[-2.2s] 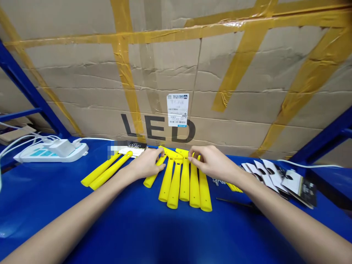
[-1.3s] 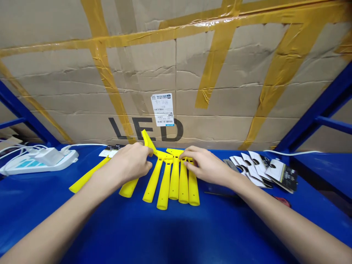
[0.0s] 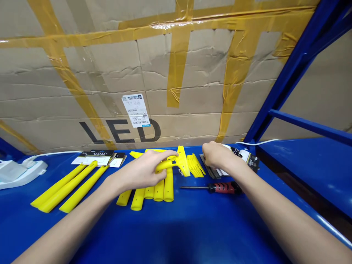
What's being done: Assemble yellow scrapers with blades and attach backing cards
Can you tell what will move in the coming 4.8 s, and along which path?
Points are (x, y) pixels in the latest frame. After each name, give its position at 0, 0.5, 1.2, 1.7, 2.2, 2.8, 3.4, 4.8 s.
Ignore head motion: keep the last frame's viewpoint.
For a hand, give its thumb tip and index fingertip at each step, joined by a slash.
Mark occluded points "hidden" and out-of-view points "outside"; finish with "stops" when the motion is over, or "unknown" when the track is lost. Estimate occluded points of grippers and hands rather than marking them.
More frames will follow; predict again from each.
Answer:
metal scraper blade: hidden hidden (189, 149) (185, 162) (183, 168) (184, 166) (183, 165) (180, 162)
left hand: (163, 170)/(176, 154) (165, 173)/(179, 157) (164, 173)/(175, 158) (169, 169)/(172, 158) (168, 171)/(172, 160) (167, 172)/(173, 160) (167, 170)/(172, 160) (166, 168)/(169, 159)
right hand: (213, 166)/(204, 158) (208, 164)/(203, 154) (188, 154)/(196, 157) (182, 160)/(181, 147) (180, 168)/(175, 139) (181, 164)/(178, 137) (180, 165)/(178, 136) (199, 153)/(195, 146)

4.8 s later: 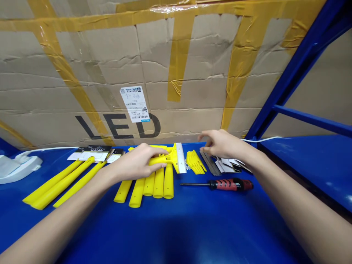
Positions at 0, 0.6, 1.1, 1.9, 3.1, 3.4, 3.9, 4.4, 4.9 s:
yellow scraper handle: (159, 160) (159, 161) (160, 162) (157, 158) (157, 155) (157, 157) (153, 156) stops
metal scraper blade: (181, 158) (182, 159) (182, 160) (178, 157) (183, 152) (181, 153) (174, 154) stops
yellow clamp plate: hidden hidden (197, 142) (184, 156) (178, 151) (176, 152) (169, 153) stops
left hand: (167, 164)/(169, 155) (168, 165)/(170, 155) (168, 166)/(170, 156) (166, 162)/(169, 153) (163, 157)/(174, 148) (160, 157)/(173, 151) (156, 157)/(164, 152) stops
right hand: (200, 149)/(196, 142) (204, 161)/(194, 152) (200, 148)/(198, 138) (180, 159)/(181, 143) (172, 154)/(177, 151) (172, 160)/(175, 154) (192, 168)/(188, 171) stops

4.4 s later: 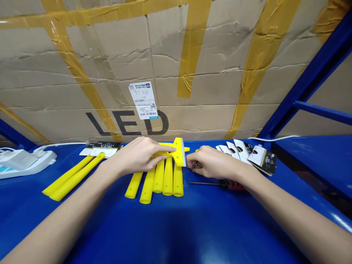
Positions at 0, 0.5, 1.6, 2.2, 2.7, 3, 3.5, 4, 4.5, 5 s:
yellow scraper handle: (162, 154) (162, 155) (164, 159) (161, 157) (162, 157) (163, 160) (162, 158) (163, 156) (170, 152) (173, 152)
metal scraper blade: (183, 153) (183, 153) (189, 164) (183, 157) (184, 158) (185, 160) (188, 157) (190, 154) (193, 151) (194, 153)
yellow clamp plate: (179, 152) (178, 153) (183, 162) (178, 157) (179, 158) (180, 160) (180, 157) (179, 154) (187, 151) (189, 153)
left hand: (165, 156)/(174, 149) (166, 157)/(175, 151) (168, 163)/(181, 158) (164, 160)/(175, 155) (165, 161)/(176, 155) (167, 163)/(176, 158) (167, 161)/(178, 155) (167, 160)/(176, 154) (172, 156)/(183, 150) (168, 160)/(192, 161)
right hand: (198, 167)/(196, 171) (199, 168)/(196, 171) (192, 157)/(189, 160) (204, 165)/(202, 168) (203, 167)/(201, 170) (197, 164)/(198, 165) (188, 160)/(190, 165) (188, 162)/(188, 166) (182, 155)/(182, 152) (185, 159)/(184, 154)

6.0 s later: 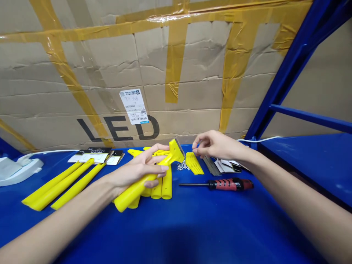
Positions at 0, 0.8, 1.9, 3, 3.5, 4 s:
yellow scraper handle: (150, 176) (137, 175) (141, 181) (139, 186) (139, 179) (139, 180)
metal scraper blade: (180, 148) (162, 144) (168, 149) (171, 151) (165, 143) (164, 143)
left hand: (171, 168)/(171, 152) (153, 163)/(153, 148) (159, 170)/(159, 154) (158, 174)/(160, 154) (156, 165)/(154, 150) (156, 166)/(154, 149)
right hand: (193, 151)/(193, 150) (187, 166)/(185, 170) (175, 160)/(175, 159) (175, 169)/(178, 149) (183, 157)/(185, 155) (186, 170)/(185, 172)

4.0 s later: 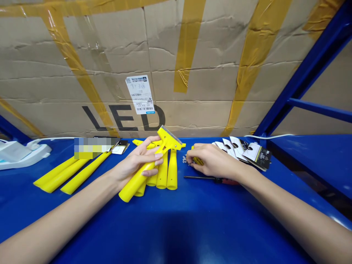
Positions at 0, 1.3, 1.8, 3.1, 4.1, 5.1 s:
yellow scraper handle: (146, 169) (150, 173) (153, 177) (150, 175) (146, 172) (146, 173)
metal scraper blade: (172, 134) (177, 139) (180, 138) (179, 139) (172, 138) (172, 138)
red and black screwdriver: (222, 180) (222, 180) (222, 180) (228, 179) (225, 152) (225, 151)
left hand: (164, 156)/(162, 140) (170, 161)/(168, 145) (175, 167)/(175, 149) (170, 160)/(167, 139) (165, 157)/(163, 139) (165, 157)/(164, 139)
right hand: (193, 163)/(191, 165) (186, 151)/(189, 148) (181, 147)/(181, 145) (224, 184)/(225, 177) (227, 154)/(223, 148) (227, 156)/(223, 147)

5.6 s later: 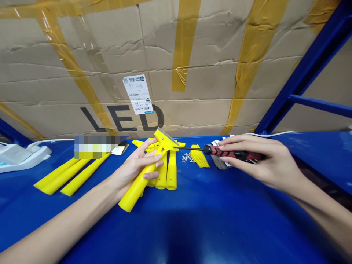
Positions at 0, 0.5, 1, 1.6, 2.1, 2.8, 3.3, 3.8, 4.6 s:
red and black screwdriver: (221, 151) (217, 148) (217, 148) (215, 146) (215, 147) (215, 148) (212, 147) (216, 147) (218, 148)
right hand: (225, 158)/(219, 151) (226, 144)/(227, 142) (233, 134)/(232, 140) (229, 143)/(229, 136) (231, 139)/(227, 137) (232, 138)/(228, 141) (227, 144)/(228, 138) (232, 137)/(235, 140) (233, 137)/(233, 139)

